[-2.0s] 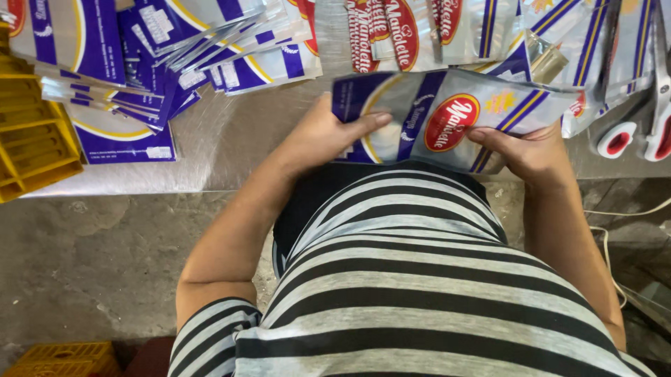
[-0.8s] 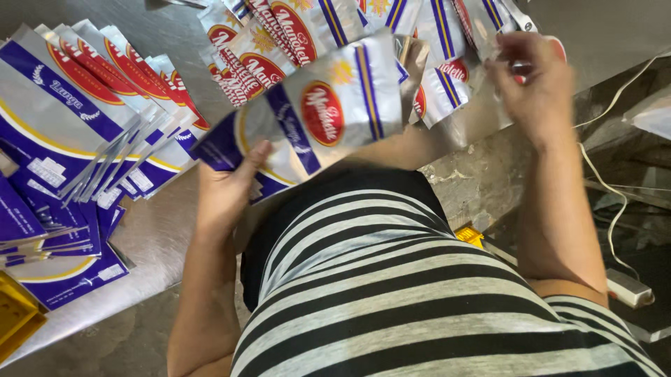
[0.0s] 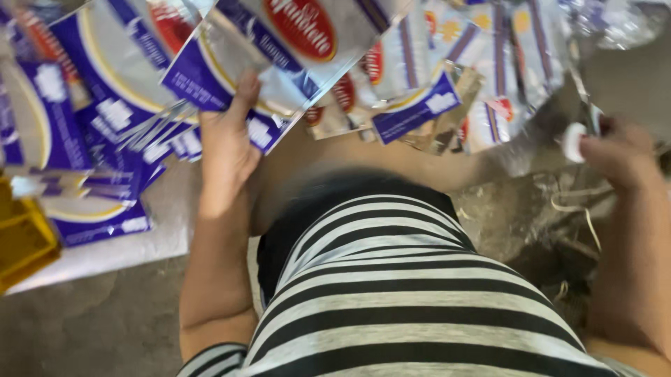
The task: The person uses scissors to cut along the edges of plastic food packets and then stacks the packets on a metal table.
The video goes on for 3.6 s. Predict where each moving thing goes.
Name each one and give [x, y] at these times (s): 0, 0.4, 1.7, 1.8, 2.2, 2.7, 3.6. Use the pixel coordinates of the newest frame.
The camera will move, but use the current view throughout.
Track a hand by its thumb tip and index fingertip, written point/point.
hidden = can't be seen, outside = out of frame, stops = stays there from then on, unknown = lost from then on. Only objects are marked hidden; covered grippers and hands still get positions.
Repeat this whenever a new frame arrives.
white and red scissors: [582, 110] [494, 160] [391, 131] [391, 132] [388, 133] [388, 135] [391, 140]
silver and blue Manolette packet: [288, 44] [259, 48] [320, 65] [320, 66] [318, 67] [340, 76] [346, 92]
left hand: [249, 79]/[243, 62] [226, 67]/[217, 48] [268, 81]/[265, 63] [269, 81]/[265, 63] [269, 80]/[265, 64] [293, 91]/[296, 82] [314, 106]/[320, 101]
right hand: [579, 142]/[592, 129] [498, 203]/[475, 155] [405, 188]/[396, 157] [404, 186]/[396, 158] [399, 186]/[394, 162] [399, 182]/[386, 154] [394, 175]/[388, 155]

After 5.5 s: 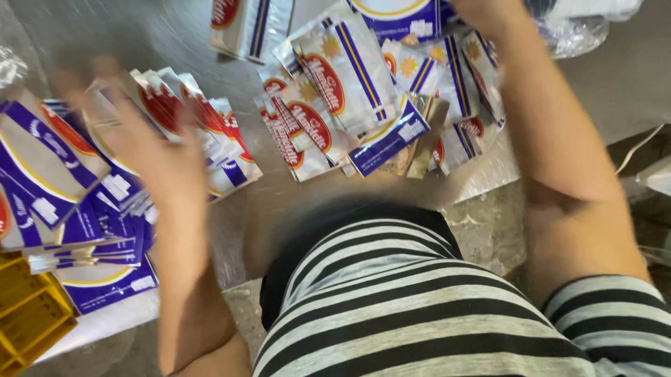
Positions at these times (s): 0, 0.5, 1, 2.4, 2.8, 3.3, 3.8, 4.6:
stack of silver and blue packets: hidden [395, 4] [414, 2] [384, 38] [362, 39] [350, 79] stops
silver and blue Manolette packet: hidden hidden hidden hidden [432, 13] [414, 56] [381, 174] [360, 181]
left hand: [185, 111]/[101, 77] [252, 115]/[206, 75] [299, 71]/[267, 37] [327, 33]/[287, 14] [345, 49]/[297, 12] [360, 92]/[344, 34] [304, 189]/[323, 161] [301, 196]/[295, 188]

